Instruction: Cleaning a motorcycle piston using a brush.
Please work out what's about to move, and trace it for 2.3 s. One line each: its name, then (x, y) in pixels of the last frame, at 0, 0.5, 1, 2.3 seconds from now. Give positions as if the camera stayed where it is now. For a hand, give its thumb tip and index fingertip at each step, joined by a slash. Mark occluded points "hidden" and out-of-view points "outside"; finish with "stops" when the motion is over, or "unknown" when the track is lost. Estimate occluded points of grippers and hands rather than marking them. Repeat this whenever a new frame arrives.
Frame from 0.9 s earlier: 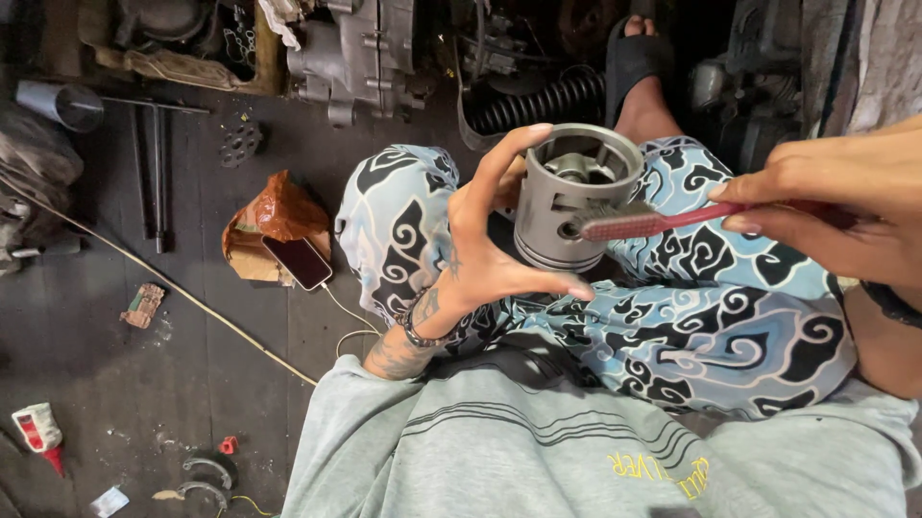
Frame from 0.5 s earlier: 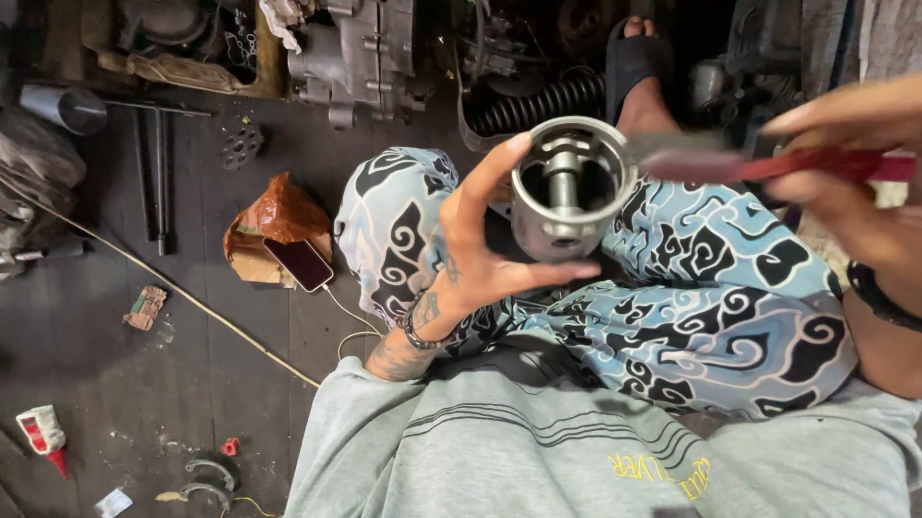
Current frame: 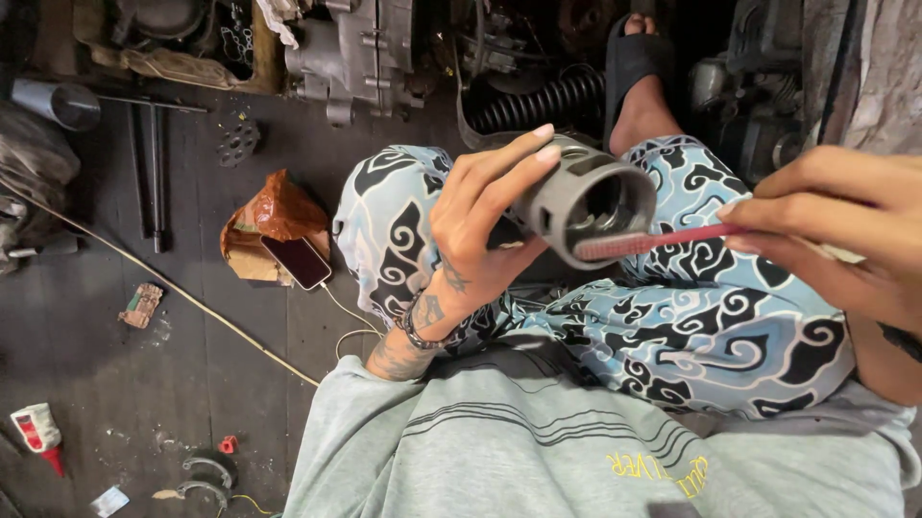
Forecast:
silver metal piston: (583, 201) (585, 191) (581, 195) (552, 186)
red-handled brush: (717, 230) (728, 182) (721, 182) (798, 171)
left hand: (561, 211)/(551, 155) (567, 219)/(548, 143) (565, 220)/(550, 148) (535, 263)/(505, 132)
right hand: (739, 241)/(730, 214) (735, 192)/(744, 166) (726, 190)/(732, 170) (817, 189)/(844, 158)

